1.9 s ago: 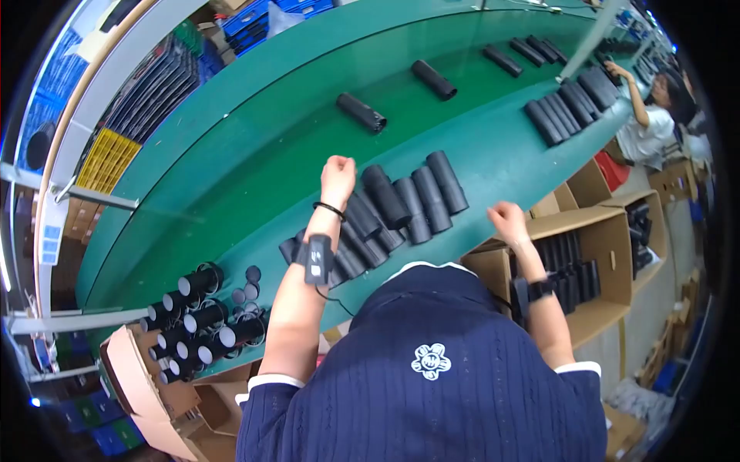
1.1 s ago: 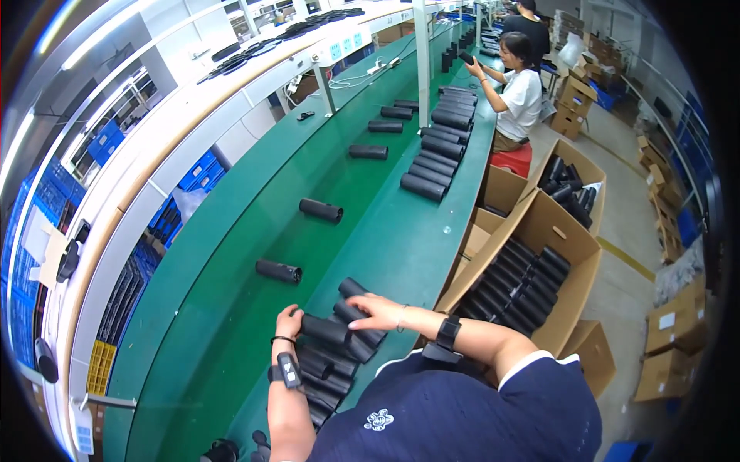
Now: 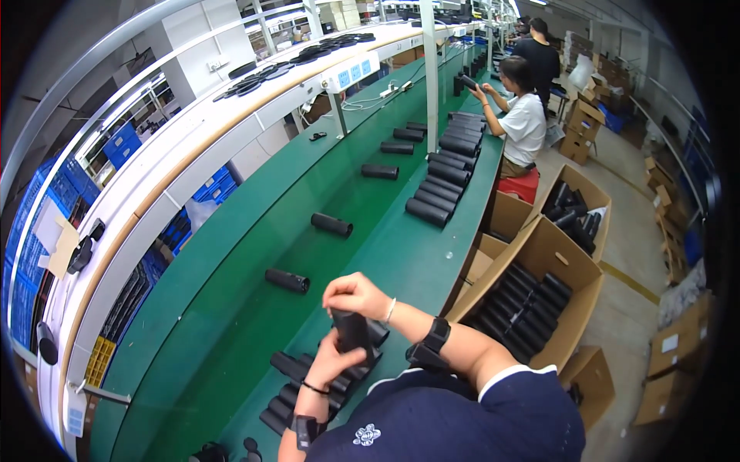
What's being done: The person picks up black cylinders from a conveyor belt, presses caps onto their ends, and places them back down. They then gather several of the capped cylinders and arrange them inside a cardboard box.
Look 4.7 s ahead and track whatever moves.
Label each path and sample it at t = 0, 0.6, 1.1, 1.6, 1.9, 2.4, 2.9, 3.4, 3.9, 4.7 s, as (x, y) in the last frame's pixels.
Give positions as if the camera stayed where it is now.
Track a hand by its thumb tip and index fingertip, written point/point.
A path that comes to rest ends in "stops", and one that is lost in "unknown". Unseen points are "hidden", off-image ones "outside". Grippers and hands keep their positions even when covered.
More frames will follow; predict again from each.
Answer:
black ribbed cylinder: (351, 333) (303, 331) (300, 358) (305, 289) (269, 315) (239, 333) stops
black ribbed cylinder: (294, 368) (294, 368) (294, 368) (296, 368) (296, 386) (274, 420) (256, 397) (253, 402) (252, 386) (215, 377)
left hand: (366, 357)/(361, 328) (328, 318)/(323, 308) (272, 340)/(295, 334) (299, 355)/(264, 366) (305, 384)/(277, 369) (273, 412)/(271, 396) (263, 394)/(239, 386) (227, 408)/(237, 398) (263, 384)/(243, 385) (257, 400)/(240, 408)
right hand: (329, 303)/(326, 306) (342, 352)/(318, 305) (349, 367)/(319, 335) (317, 295)/(308, 270) (286, 324)/(271, 297) (263, 402)/(260, 401) (278, 371)/(274, 375) (282, 363)/(277, 369) (286, 367)/(281, 372) (326, 366)/(324, 369)

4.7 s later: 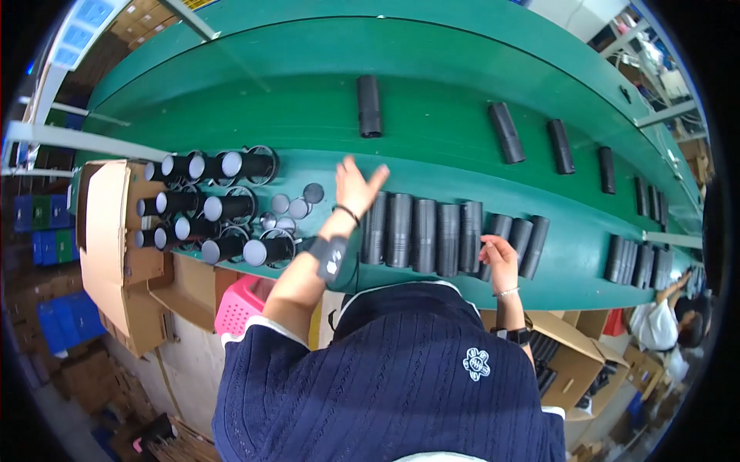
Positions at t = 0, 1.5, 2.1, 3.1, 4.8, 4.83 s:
black ribbed cylinder: (373, 228) (315, 104) (346, 112) stops
black capped cylinder: hidden hidden hidden (429, 260) (362, 263) (360, 260)
left hand: (381, 171)/(349, 154) (330, 120)/(299, 101) (381, 191)/(382, 197) (429, 265)/(421, 220) (380, 256)/(367, 218) (377, 255)/(364, 219)

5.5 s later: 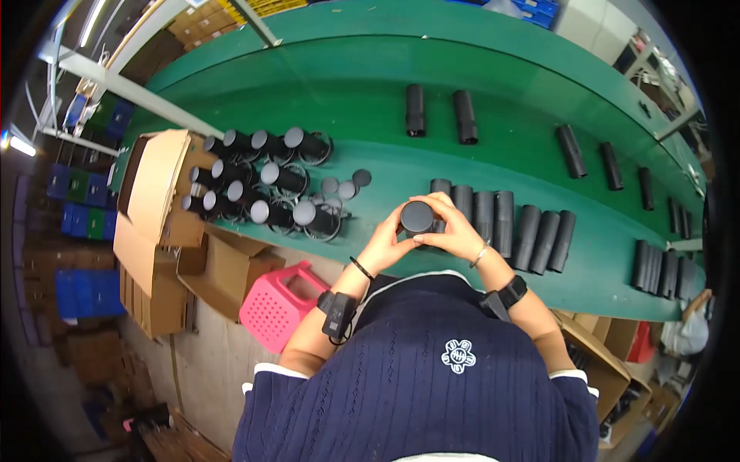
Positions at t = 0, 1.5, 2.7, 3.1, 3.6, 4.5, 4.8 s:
black capped cylinder: (419, 219) (377, 198) (371, 204) (371, 201) (374, 203) (372, 191) (376, 191)
left hand: (421, 240)/(413, 201) (404, 226)/(394, 201) (412, 231)/(399, 196) (404, 229)/(396, 206) (407, 228)/(397, 205) (402, 210)/(391, 191) (407, 218)/(394, 194)
right hand: (419, 239)/(417, 197) (394, 224)/(399, 197) (402, 227)/(398, 194) (398, 229)/(400, 201) (401, 233)/(402, 203) (393, 206)/(395, 178) (397, 211)/(398, 184)

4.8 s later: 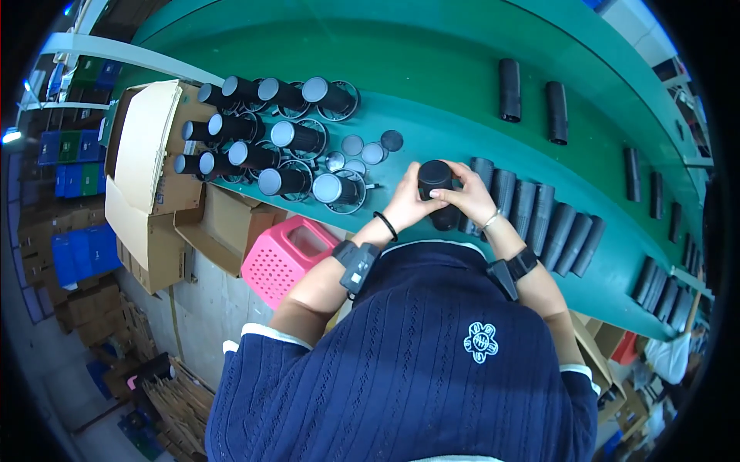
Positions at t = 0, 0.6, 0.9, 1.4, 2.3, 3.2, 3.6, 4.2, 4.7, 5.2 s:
black capped cylinder: (438, 191) (432, 199) (435, 196) (435, 198) (430, 200) (424, 201) (430, 200) stops
left hand: (447, 202)/(431, 169) (440, 210)/(430, 172) (444, 207)/(434, 175) (442, 210)/(432, 171) (436, 200)/(427, 179) (428, 198)/(422, 175) (440, 197)/(437, 182) (440, 210)/(435, 185) (437, 206)/(422, 179) (437, 207)/(431, 178)
right hand: (437, 193)/(438, 159) (435, 205)/(435, 171) (434, 199)/(438, 169) (439, 204)/(438, 170) (424, 189)/(424, 177) (418, 186)/(419, 174) (428, 186)/(427, 173) (429, 201)/(429, 180) (422, 192)/(430, 175) (432, 198)/(429, 174)

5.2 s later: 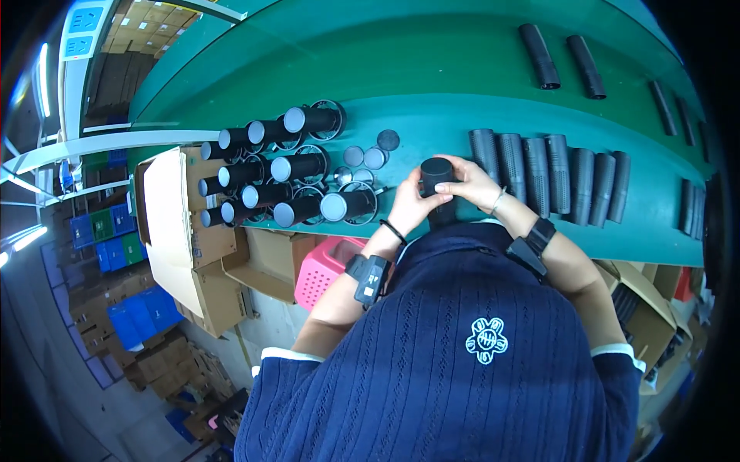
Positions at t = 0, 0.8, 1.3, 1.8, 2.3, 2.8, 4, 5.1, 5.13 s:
left hand: (447, 195)/(434, 167) (450, 201)/(432, 173) (449, 200)/(437, 174) (442, 191)/(435, 169) (440, 190)/(426, 177) (437, 208)/(427, 175) (445, 199)/(445, 163) (418, 166)/(414, 172) (418, 167)/(413, 173)
right hand: (438, 188)/(430, 164) (436, 200)/(428, 168) (440, 197)/(435, 168) (434, 182)/(431, 161) (430, 183)/(427, 164) (441, 200)/(433, 165) (458, 205)/(443, 154) unknown

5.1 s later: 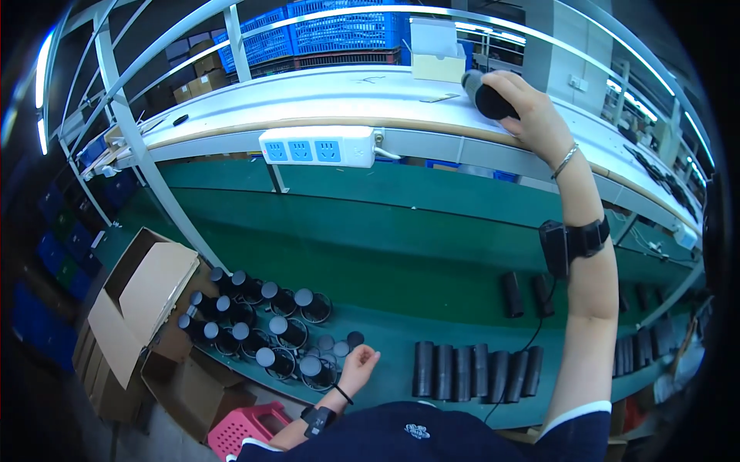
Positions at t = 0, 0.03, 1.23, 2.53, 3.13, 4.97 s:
black capped cylinder: (488, 95) (491, 96) (507, 101) hidden hidden hidden
black ribbed cylinder: (423, 368) (423, 368) hidden (434, 367) (455, 350) (513, 293)
black ribbed cylinder: (443, 372) (443, 372) (443, 372) (443, 372) (443, 372) (477, 307)
left hand: (379, 354)/(375, 358) (379, 355)/(374, 359) (445, 357)/(479, 361) (426, 384)/(433, 357) (457, 365)/(452, 339) (467, 359)/(444, 335)
right hand: (505, 112)/(490, 78) (506, 111)/(490, 79) (422, 355)/(419, 326) (467, 376)/(466, 359) (457, 385)/(461, 348) (476, 327)/(491, 307)

